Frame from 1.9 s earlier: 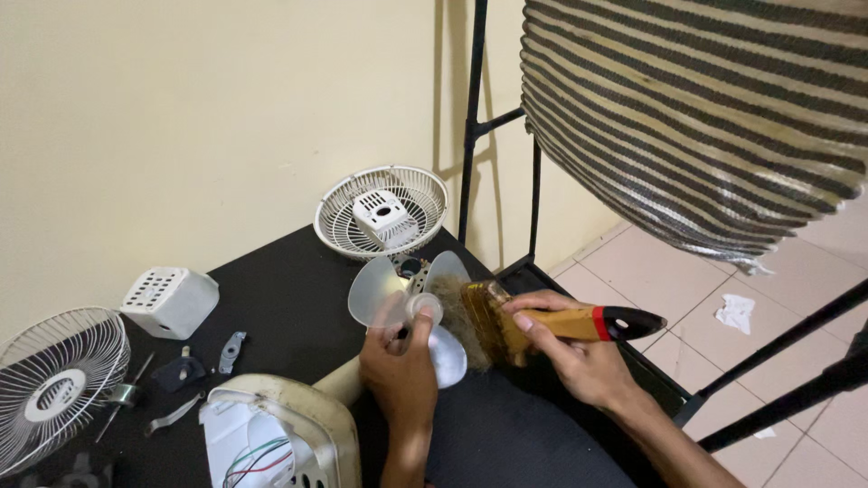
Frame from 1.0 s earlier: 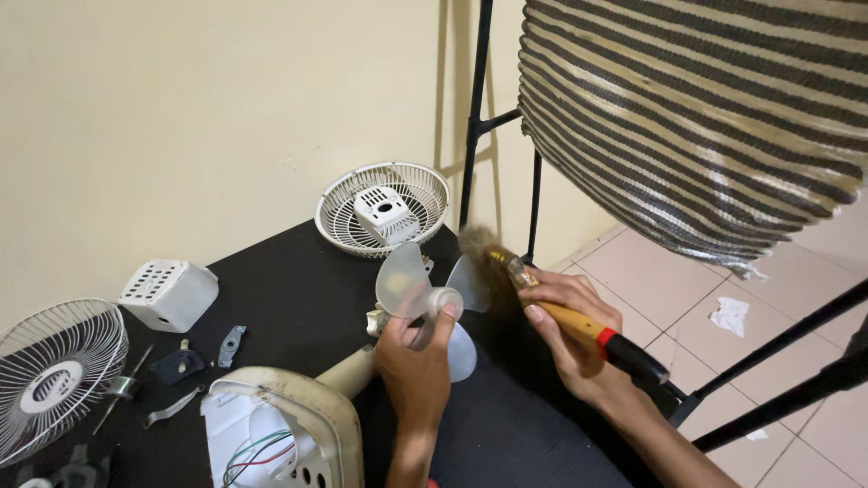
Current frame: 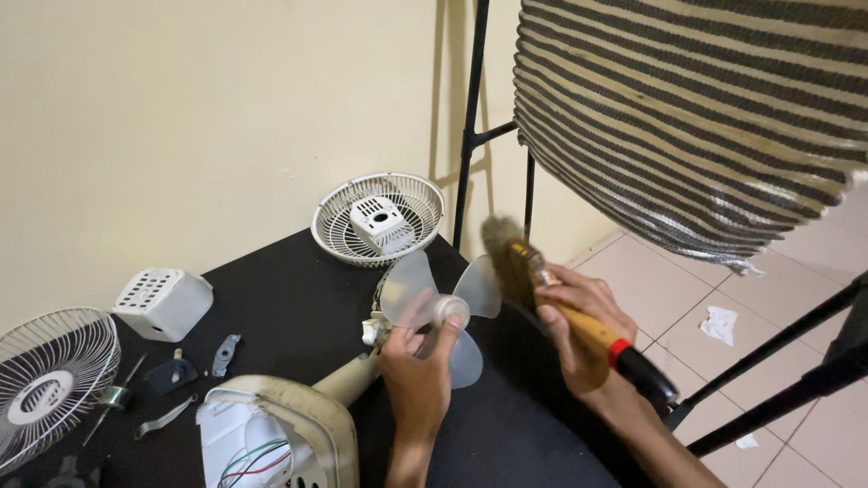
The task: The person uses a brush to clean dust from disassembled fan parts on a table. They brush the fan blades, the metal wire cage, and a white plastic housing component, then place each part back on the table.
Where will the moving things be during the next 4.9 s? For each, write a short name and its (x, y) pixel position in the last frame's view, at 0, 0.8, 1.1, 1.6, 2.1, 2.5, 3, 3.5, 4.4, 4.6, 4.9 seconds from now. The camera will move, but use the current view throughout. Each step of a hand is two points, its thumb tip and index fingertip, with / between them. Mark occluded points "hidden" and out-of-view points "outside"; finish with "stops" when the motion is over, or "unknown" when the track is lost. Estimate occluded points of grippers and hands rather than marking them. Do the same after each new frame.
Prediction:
translucent three-blade fan propeller: (449, 312) (444, 312) (458, 317) (483, 334) (477, 338) (496, 345) (472, 333) (474, 338) (403, 299) (414, 299) (424, 303)
wide paintbrush with wooden handle: (570, 313) (567, 321) (587, 285) (553, 318) (557, 342) (580, 293) (554, 339) (572, 331) (512, 359) (488, 400) (477, 408)
left hand: (454, 317)/(430, 292) (452, 313)/(431, 293) (464, 322)/(441, 296) (490, 339)/(478, 316) (482, 347)/(472, 327) (505, 353)/(492, 319) (472, 342)/(462, 318) (487, 350)/(473, 322) (405, 302)/(389, 282) (413, 300)/(407, 286) (424, 304)/(416, 288)
right hand: (540, 300)/(540, 287) (536, 319)/(527, 308) (556, 289)/(556, 274) (513, 323)/(514, 301) (535, 356)/(524, 350) (558, 304)/(554, 292) (532, 346)/(523, 344) (552, 338)/(538, 326) (477, 379)/(479, 350) (471, 426)/(452, 377) (489, 416)/(440, 376)

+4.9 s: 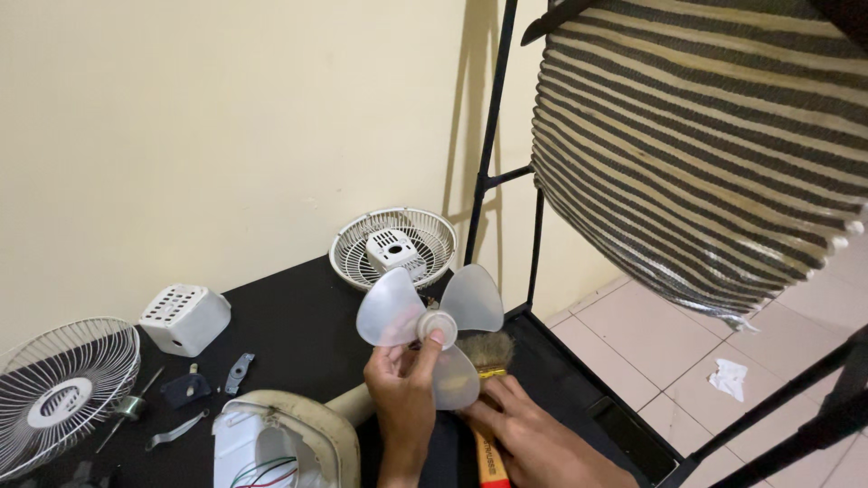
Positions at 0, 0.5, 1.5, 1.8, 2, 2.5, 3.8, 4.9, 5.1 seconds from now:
translucent three-blade fan propeller: (437, 329) (448, 340) (501, 401) (505, 388) (514, 370) (525, 350) (540, 332) (563, 330) (562, 330)
wide paintbrush with wooden handle: (486, 427) (473, 413) (473, 413) (473, 413) (473, 413) (457, 416) (448, 365) (456, 377) (478, 377)
left hand: (437, 330)/(430, 316) (448, 341)/(442, 330) (503, 406)/(490, 335) (505, 401)/(472, 327) (498, 373)/(453, 308) (470, 412)/(433, 367) (453, 401)/(416, 322) (431, 410)/(431, 336) (451, 410)/(458, 329)
right hand: (495, 440)/(449, 400) (541, 399)/(529, 386) (514, 353)/(504, 351) (525, 342)/(519, 350) (543, 331)/(535, 335) (556, 317)/(550, 319) (576, 306)/(571, 305) (604, 304)/(599, 298) (602, 305)/(597, 298)

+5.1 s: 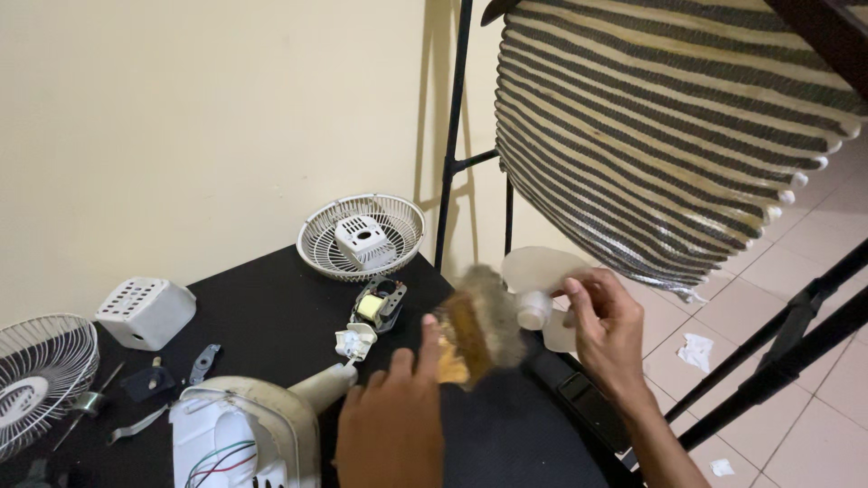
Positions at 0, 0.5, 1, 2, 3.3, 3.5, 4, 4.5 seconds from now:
translucent three-blade fan propeller: (532, 310) (532, 306) (530, 306) (532, 304) (530, 313) (529, 311) (544, 296) (528, 304)
wide paintbrush with wooden handle: (441, 359) (435, 358) (457, 360) (459, 357) (414, 346) (405, 338) (394, 339) (420, 350)
left hand: (418, 393)/(425, 312) (414, 397)/(412, 316) (435, 404)/(441, 316) (442, 397)/(441, 312) (417, 372)/(384, 297) (406, 370)/(370, 296) (395, 373)/(360, 302) (419, 379)/(389, 301)
right hand: (570, 283)/(566, 277) (571, 279)/(566, 273) (567, 281)/(564, 276) (569, 278)/(565, 272) (564, 275)/(556, 276) (564, 274)/(558, 277) (590, 267)/(582, 267) (566, 275)/(561, 273)

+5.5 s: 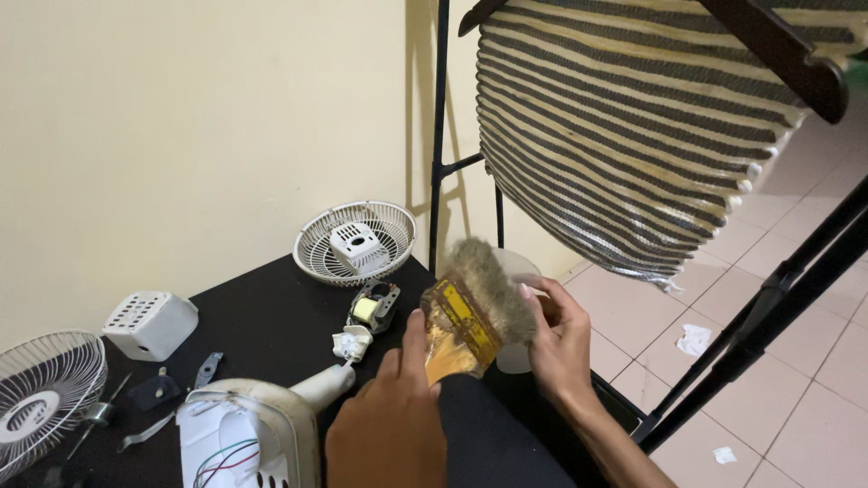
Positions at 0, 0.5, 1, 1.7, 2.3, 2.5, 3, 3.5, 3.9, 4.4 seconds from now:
translucent three-blade fan propeller: (510, 306) (494, 311) (499, 307) (478, 339) (440, 378) (447, 384) (446, 385) (425, 355) (452, 339) (476, 326)
wide paintbrush with wooden handle: (442, 352) (396, 356) (415, 361) (353, 322) (343, 338) (338, 339) (342, 340) (339, 339) (342, 336) (365, 353)
left hand: (436, 398)/(412, 312) (394, 394)/(371, 340) (414, 394)/(382, 339) (357, 358)/(318, 309) (345, 368)/(315, 326) (342, 369)/(311, 334) (345, 373)/(317, 343) (343, 367)/(312, 328) (343, 368)/(313, 323) (365, 385)/(342, 318)
right hand: (527, 293)/(517, 281) (529, 287)/(521, 281) (534, 287)/(524, 287) (505, 307)/(500, 303) (467, 367)/(476, 311) (470, 376)/(466, 358) (513, 442)/(467, 366) (464, 374)/(447, 361) (494, 310)/(486, 323) (510, 288)/(494, 291)

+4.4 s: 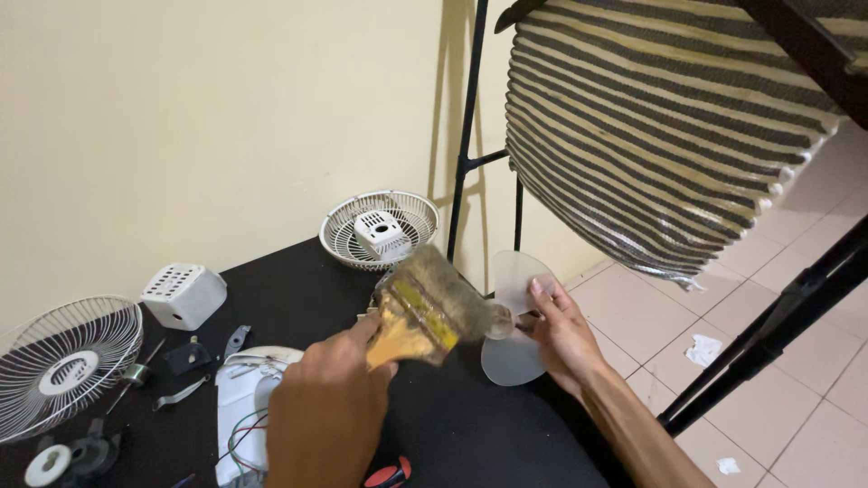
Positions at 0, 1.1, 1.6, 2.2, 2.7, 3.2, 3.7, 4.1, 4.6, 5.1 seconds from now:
wide paintbrush with wooden handle: (396, 339) (418, 359) (419, 356) (421, 352) (422, 334) (409, 323) (421, 342) (439, 343) (400, 320) (411, 339)
left hand: (395, 370)/(376, 304) (391, 386)/(408, 324) (400, 394)/(411, 328) (402, 373)/(411, 326) (391, 367)/(408, 305) (380, 347)/(392, 298) (401, 380)/(412, 309) (422, 373)/(426, 310) (376, 349)/(379, 302) (386, 376)/(390, 310)
right hand: (535, 285)/(518, 288) (528, 298)/(517, 301) (526, 301)/(516, 304) (537, 299)/(528, 300) (546, 286)/(538, 290) (540, 288)/(530, 291) (531, 296)/(524, 293) (544, 285)/(538, 282) stops

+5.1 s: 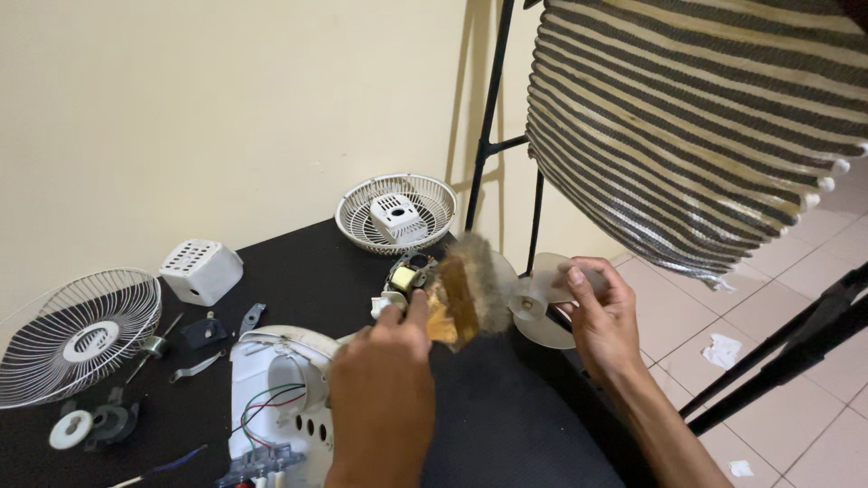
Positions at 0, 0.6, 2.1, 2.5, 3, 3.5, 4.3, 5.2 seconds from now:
translucent three-blade fan propeller: (526, 298) (534, 295) (542, 285) (548, 291) (548, 289) (548, 293) (543, 290) (533, 281)
wide paintbrush with wooden handle: (434, 317) (457, 333) (469, 322) (479, 310) (476, 306) (492, 320) (470, 307) (447, 302)
left hand: (407, 353)/(414, 287) (432, 371)/(441, 300) (449, 379)/(445, 295) (452, 354)/(451, 279) (449, 350)/(452, 281) (474, 379)/(475, 296) (452, 352)/(446, 281) (446, 329)/(420, 282)
right hand: (572, 274)/(561, 270) (585, 267)/(573, 266) (609, 259)/(591, 258) (600, 263)/(585, 259) (595, 265)/(581, 260) (580, 269)/(571, 264) (587, 264)/(571, 258) (596, 263)/(575, 254)

